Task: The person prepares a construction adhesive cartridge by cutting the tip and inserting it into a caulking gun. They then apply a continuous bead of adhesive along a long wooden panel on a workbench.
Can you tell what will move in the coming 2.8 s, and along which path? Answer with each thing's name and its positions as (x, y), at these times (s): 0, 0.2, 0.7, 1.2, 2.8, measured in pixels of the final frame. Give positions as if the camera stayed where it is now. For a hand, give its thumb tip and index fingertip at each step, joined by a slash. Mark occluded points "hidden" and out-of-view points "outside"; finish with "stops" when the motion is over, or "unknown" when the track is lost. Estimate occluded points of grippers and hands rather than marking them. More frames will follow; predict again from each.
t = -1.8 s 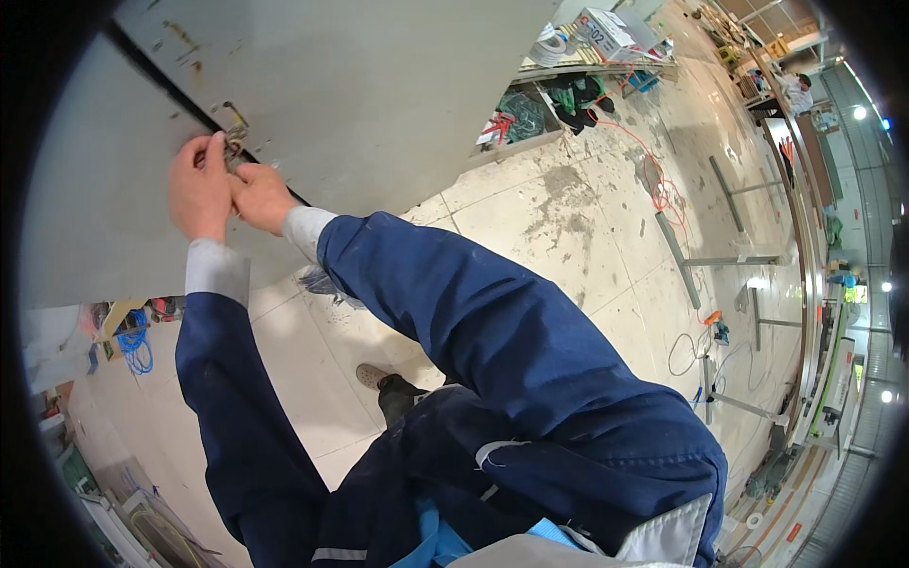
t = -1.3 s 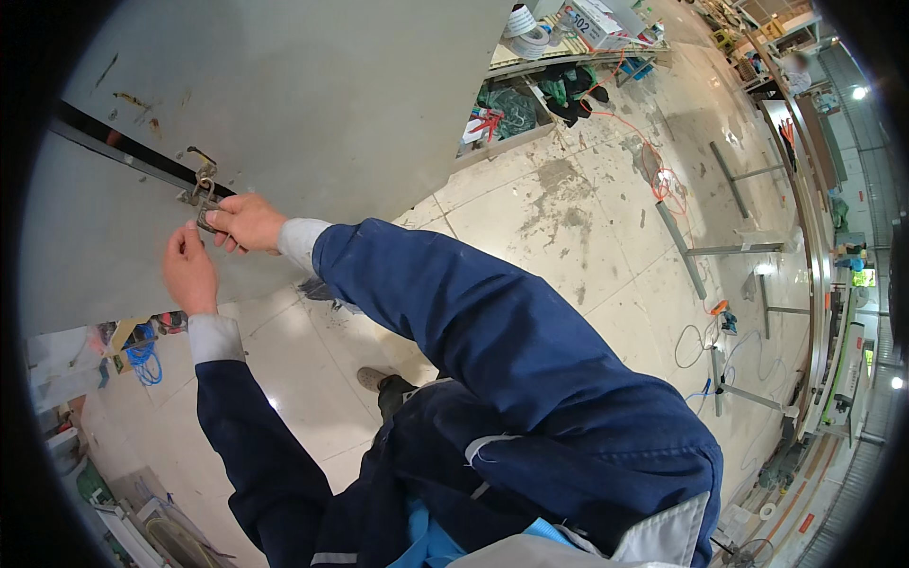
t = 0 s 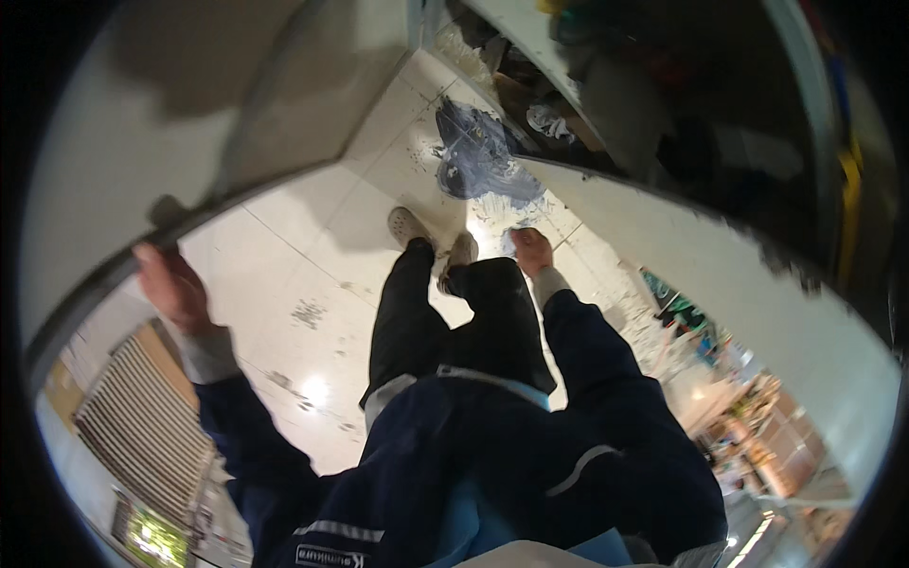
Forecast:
grey metal cabinet door (left leaf): (199, 106) (247, 122) hidden hidden (252, 52)
left hand: (144, 256)/(140, 227) (167, 214)/(160, 203) (329, 175)/(321, 173) (364, 160)/(357, 161) (129, 164)/(128, 163)
right hand: (514, 227)/(519, 230) (511, 154)/(519, 160) (572, 25)/(579, 23) outside (499, 106)/(500, 77)

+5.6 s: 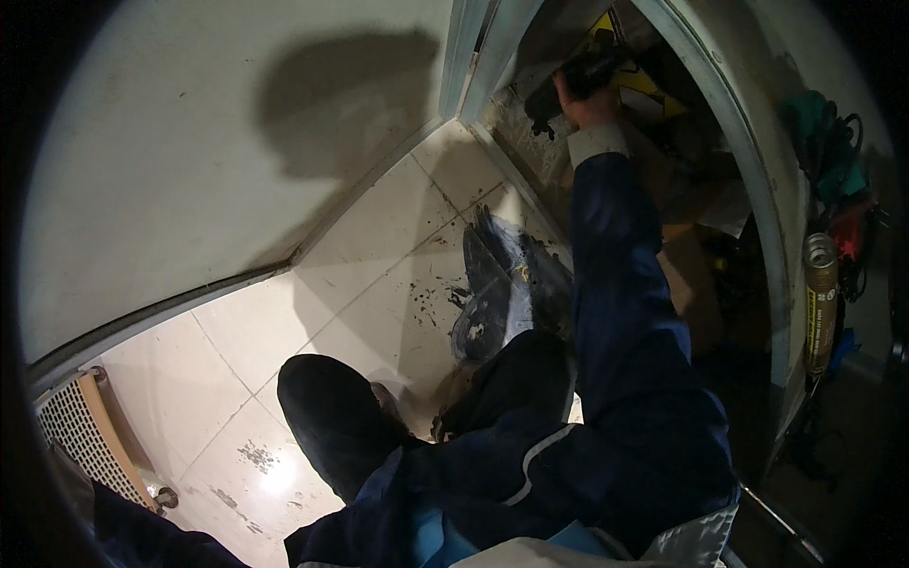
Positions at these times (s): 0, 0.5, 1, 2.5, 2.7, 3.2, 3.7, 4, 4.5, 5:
right hand: (606, 71)/(582, 52) (549, 112)/(558, 103) (446, 273)/(447, 271) unknown

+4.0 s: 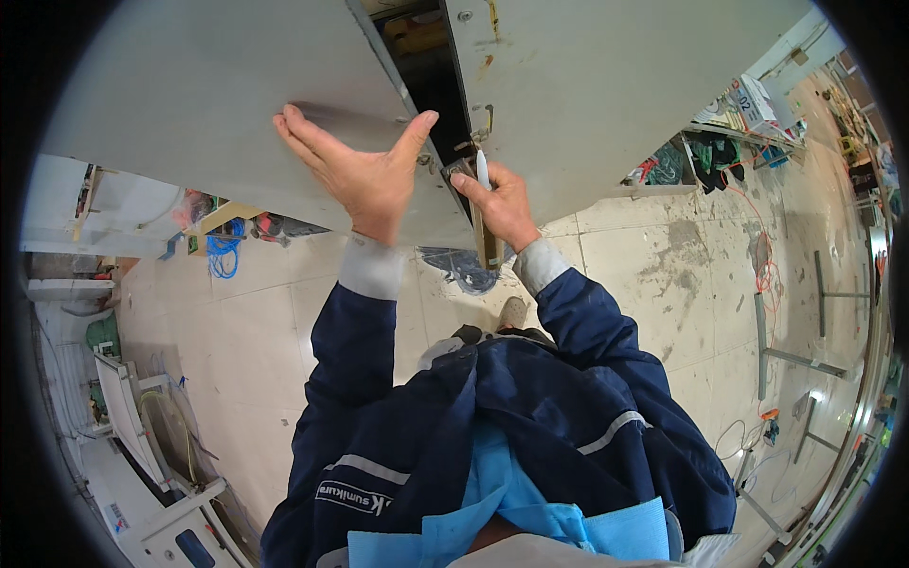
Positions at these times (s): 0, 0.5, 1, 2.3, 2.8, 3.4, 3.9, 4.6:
grey metal cabinet door (left leaf): (241, 99) (248, 77) (249, 74) (290, 106) (290, 106) (290, 106) (290, 106) hidden
grey metal cabinet door with latch: (596, 92) (586, 70) (590, 64) (554, 57) stops
gold adhesive cartridge with white nozzle: (487, 220) (465, 207) (482, 181) (535, 211) (620, 291) (740, 258) (785, 221) (782, 216)
left hand: (433, 116)/(291, 105) (444, 87)/(309, 68) (417, 73)/(321, 56) (488, 196)/(478, 145) (616, 307)/(621, 282) (743, 263)/(744, 258) (788, 222)/(779, 231) (778, 192)/(772, 207)
right hand: (456, 179)/(469, 190) (435, 157)/(438, 167) (442, 144)/(456, 151) (522, 155)/(531, 164) (661, 291)/(647, 294) (638, 412)/(634, 411) (712, 372)/(711, 374) (826, 329)/(817, 327)

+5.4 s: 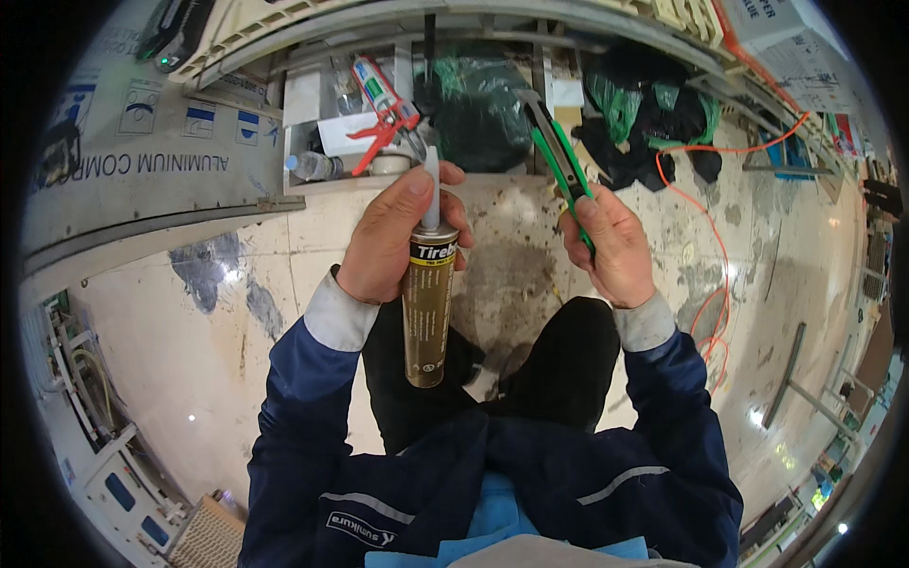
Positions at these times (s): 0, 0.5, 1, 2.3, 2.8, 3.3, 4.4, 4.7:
gold adhesive cartridge with white nozzle: (429, 291) (417, 322) (439, 330) (482, 340) (441, 379) (421, 390) (468, 352) (474, 343)
green utility knife: (562, 168) (482, 234) (476, 236) (549, 243) (671, 217) (610, 233) (535, 299) (547, 288)
left hand: (414, 171)/(457, 184) (384, 239)/(421, 254) (418, 256)/(448, 243) (497, 264)/(509, 277) (409, 325)/(440, 328) (375, 349)/(409, 347) (464, 308)/(482, 293) (473, 299)/(490, 292)
right hand: (582, 205)/(558, 192) (487, 242)/(482, 223) (483, 234)/(501, 220) (551, 240)/(573, 241) (657, 222)/(658, 213) (612, 252)/(602, 258) (550, 318)/(558, 293) (559, 309)/(567, 282)

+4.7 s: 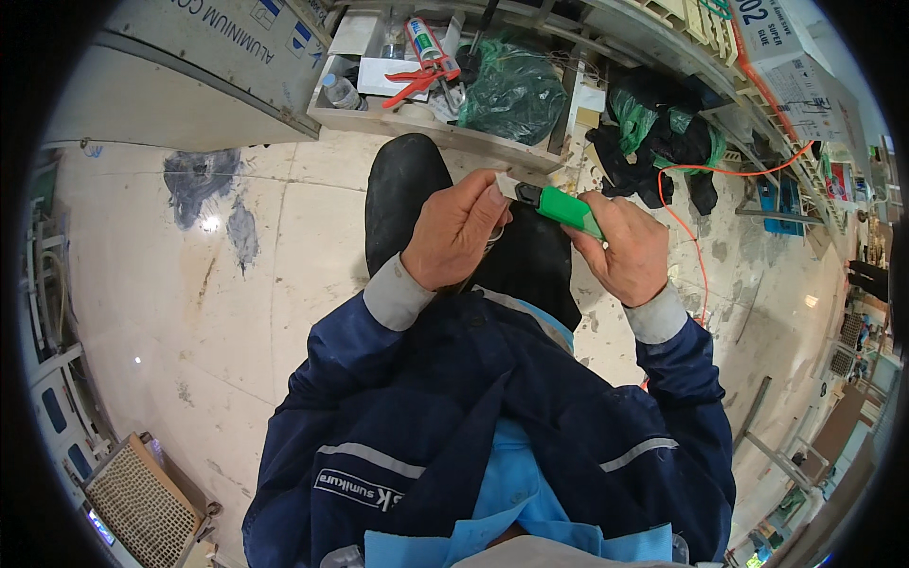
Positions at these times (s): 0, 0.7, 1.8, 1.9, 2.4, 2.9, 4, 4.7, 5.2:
gold adhesive cartridge with white nozzle: (483, 244) (438, 245) (324, 174) (328, 163) (342, 176) (337, 170) (453, 139) (487, 165) (490, 133)
green utility knife: (564, 207) (642, 218) (567, 361) (567, 358) (564, 341) hidden hidden hidden hidden
left hand: (497, 189)/(508, 198) (421, 191)/(443, 200) (353, 195)/(333, 167) (352, 185)/(337, 164) (359, 197)/(335, 154) (356, 177)/(346, 167) (476, 152)/(459, 126) (497, 178)/(482, 151) (513, 133)/(473, 108)
right hand: (571, 234)/(585, 202) (638, 240)/(630, 227) (564, 357)/(569, 338) (562, 362)/(566, 340) (571, 329)/(569, 300) (610, 217)/(626, 204) (580, 99)/(581, 100) (638, 198)/(627, 183) (635, 194)/(628, 181)

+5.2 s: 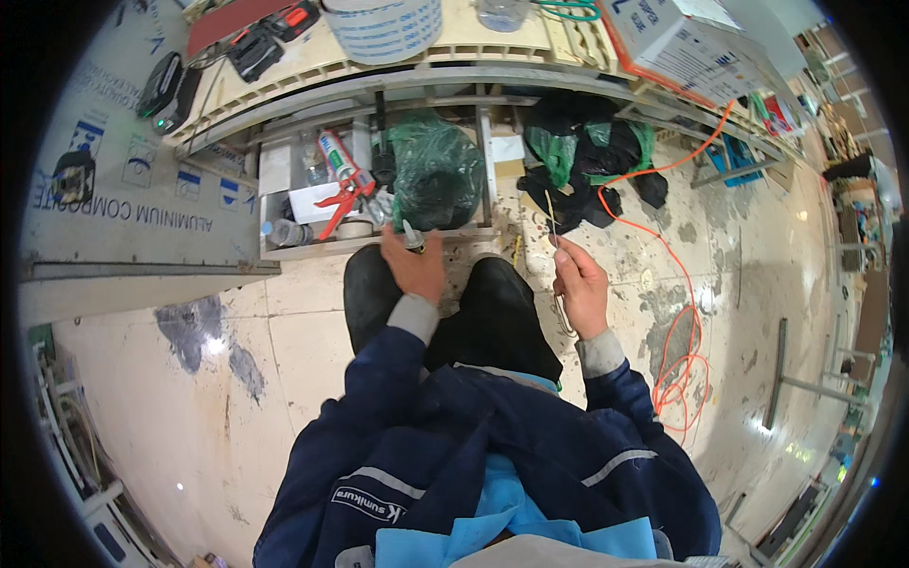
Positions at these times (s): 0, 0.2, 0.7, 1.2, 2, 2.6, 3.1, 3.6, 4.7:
thin bent metal wire: (557, 256) (518, 269) (501, 304) (515, 282) (561, 107) (510, 141) (466, 145) (473, 128) (495, 203)
left hand: (435, 232)/(394, 220) (486, 228)/(501, 214) (471, 243)/(484, 246) (453, 220)/(462, 219) (400, 289)/(400, 281) (411, 250)/(414, 236) (458, 214)/(451, 206) (458, 190)/(446, 174) (428, 257)/(447, 270)
right hand: (559, 256)/(552, 242) (522, 269)/(510, 259) (508, 287)/(484, 293) (495, 276)/(493, 260) (558, 106)/(547, 86) (503, 122)/(493, 116) (467, 113)/(454, 120) (481, 84)/(469, 91) (549, 132)/(534, 141)

